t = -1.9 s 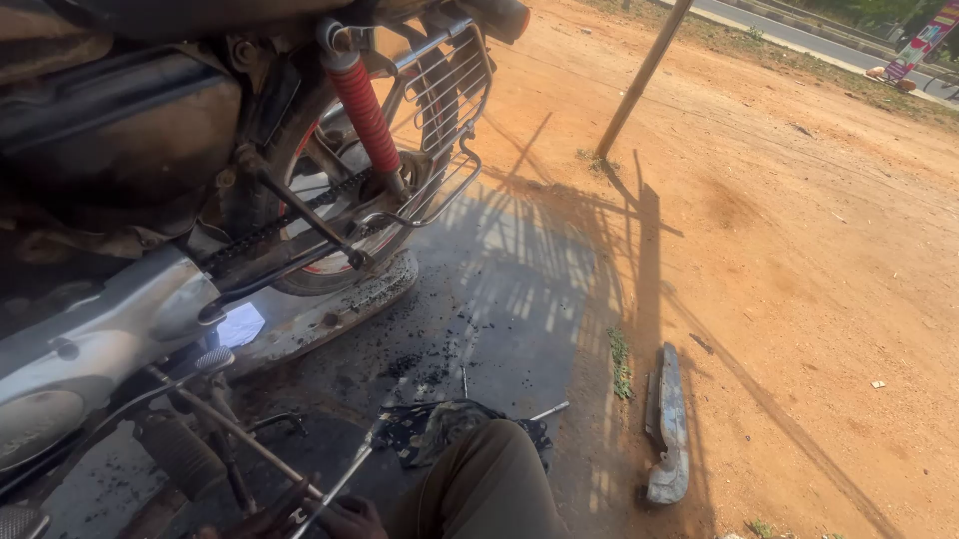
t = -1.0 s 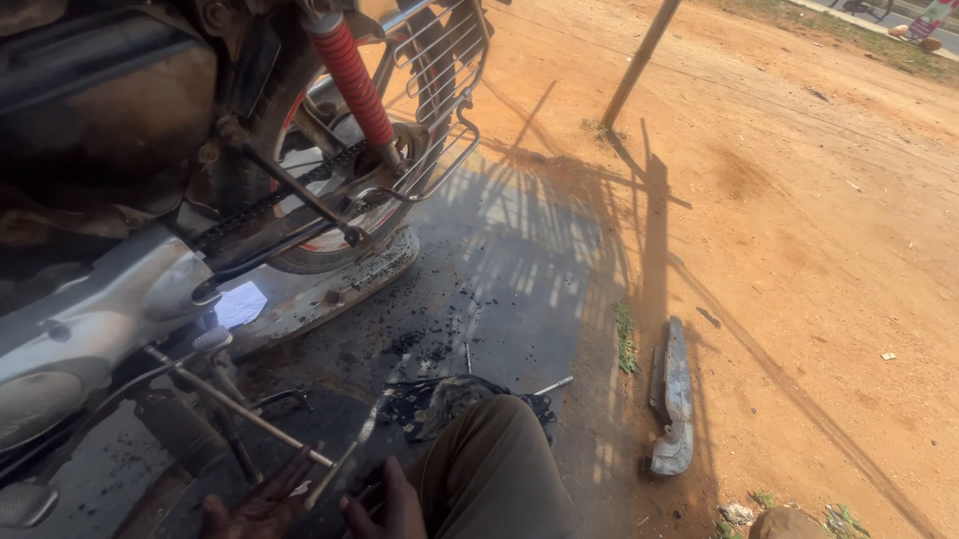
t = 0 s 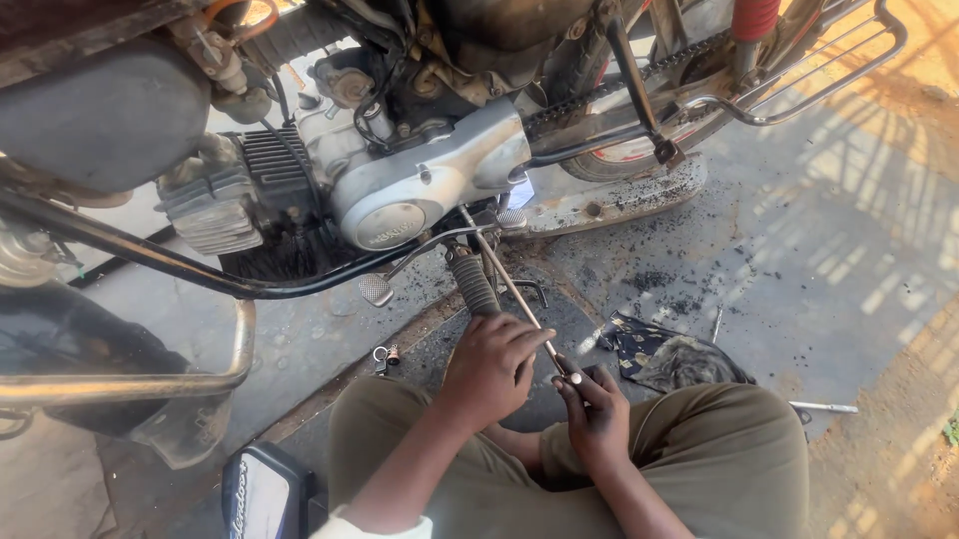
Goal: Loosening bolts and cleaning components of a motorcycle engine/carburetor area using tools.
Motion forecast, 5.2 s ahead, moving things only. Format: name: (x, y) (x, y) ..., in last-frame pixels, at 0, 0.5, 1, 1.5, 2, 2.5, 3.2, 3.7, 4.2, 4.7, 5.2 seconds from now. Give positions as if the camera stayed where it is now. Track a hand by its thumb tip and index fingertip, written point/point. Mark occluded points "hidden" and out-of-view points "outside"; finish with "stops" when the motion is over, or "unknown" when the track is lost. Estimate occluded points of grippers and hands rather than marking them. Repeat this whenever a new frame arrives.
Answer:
metal T-handle socket wrench: (527, 311) (554, 342) (546, 336) (536, 331) (511, 310) (522, 334) (524, 336) (520, 333) (544, 325) stops
left hand: (533, 345)/(549, 322) (535, 332)/(540, 330) (529, 318)/(535, 314) (517, 302)/(519, 297) (505, 298)/(514, 280) (496, 301)/(505, 295) (494, 301)/(507, 295) (495, 295)/(508, 291) (514, 292)/(525, 290) (513, 289)/(523, 288) (511, 282)/(524, 286)
right hand: (563, 382)/(567, 356) (624, 368)/(615, 353) (561, 379)/(563, 380) (573, 369)/(570, 387) (511, 376)/(513, 369) (548, 392)/(565, 349) (549, 387)/(591, 338) (550, 389)/(596, 335) (563, 387)/(617, 329) (554, 388)/(614, 329) (552, 390)/(609, 331)

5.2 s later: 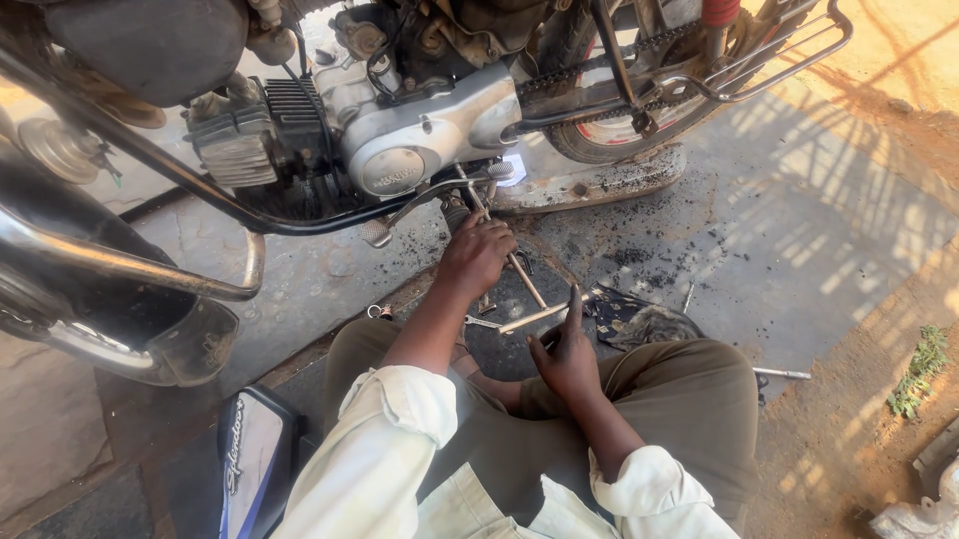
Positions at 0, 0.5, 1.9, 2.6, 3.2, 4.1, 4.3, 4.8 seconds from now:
right hand: (532, 342)/(587, 287) (541, 324)/(557, 294) (534, 315)/(539, 329) (545, 312)/(548, 318) (552, 306)/(543, 326) (534, 326)/(558, 288) (531, 326)/(557, 287) (527, 332)/(572, 280)

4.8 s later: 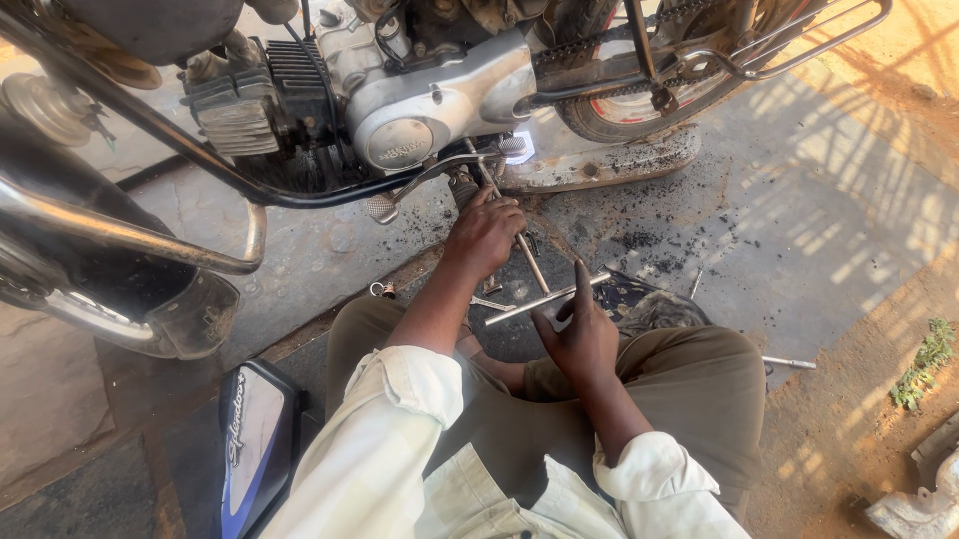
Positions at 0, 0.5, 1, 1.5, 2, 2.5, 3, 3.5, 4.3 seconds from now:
right hand: (537, 317)/(585, 266) (538, 313)/(562, 278) (537, 309)/(556, 288) (528, 324)/(567, 278) (547, 303)/(556, 314) (564, 304)/(578, 295) (554, 309)/(563, 282) (551, 309)/(566, 282) (546, 305)/(559, 290)

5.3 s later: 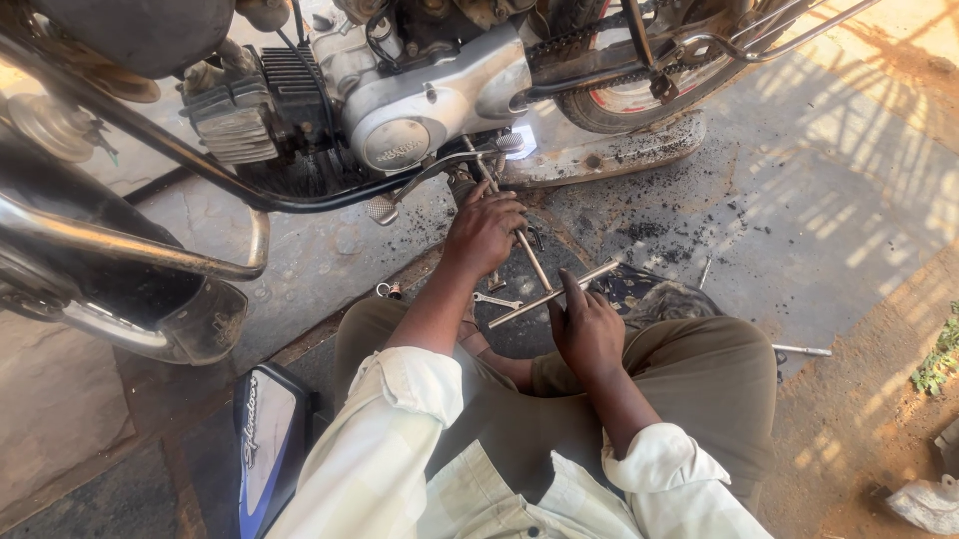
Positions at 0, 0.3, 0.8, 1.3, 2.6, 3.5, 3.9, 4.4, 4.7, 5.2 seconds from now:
right hand: (555, 306)/(564, 269) (549, 294)/(558, 285) (542, 306)/(548, 313) (545, 303)/(555, 307) (538, 304)/(544, 311) (548, 294)/(538, 311) (540, 309)/(547, 312) (536, 307)/(534, 317) (532, 311)/(531, 319) (545, 299)/(552, 299)

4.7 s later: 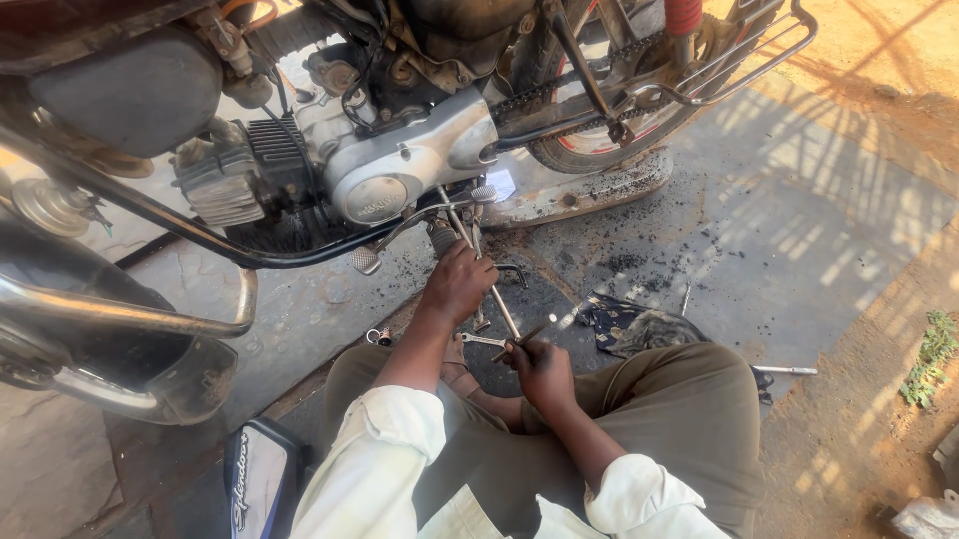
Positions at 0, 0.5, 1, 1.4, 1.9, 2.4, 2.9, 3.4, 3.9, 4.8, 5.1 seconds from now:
left hand: (479, 271)/(484, 279) (484, 274)/(489, 275) (477, 270)/(493, 276) (478, 269)/(493, 275) (488, 269)/(494, 267) stops
right hand: (507, 347)/(508, 355) (517, 334)/(525, 334) (514, 341)/(521, 350) (515, 342)/(524, 344) (527, 325)/(519, 346) (520, 325)/(513, 351) (537, 333)/(554, 303) (525, 337)/(536, 314) (520, 325)/(520, 339) (513, 335)/(536, 317) (534, 320)/(527, 347)

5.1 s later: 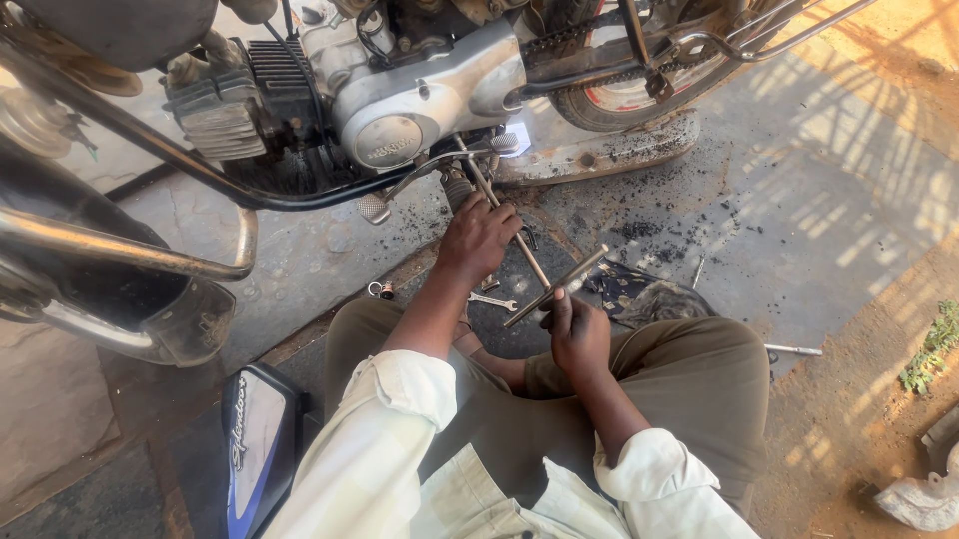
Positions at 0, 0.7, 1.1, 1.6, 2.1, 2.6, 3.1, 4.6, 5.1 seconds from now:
right hand: (557, 289)/(546, 316) (543, 303)/(542, 311) (531, 310)/(541, 316) (533, 309)/(539, 311) (540, 302)/(544, 294) (537, 305)/(542, 298) (540, 301)/(548, 306) (548, 312)/(570, 271) (542, 308)/(592, 271)

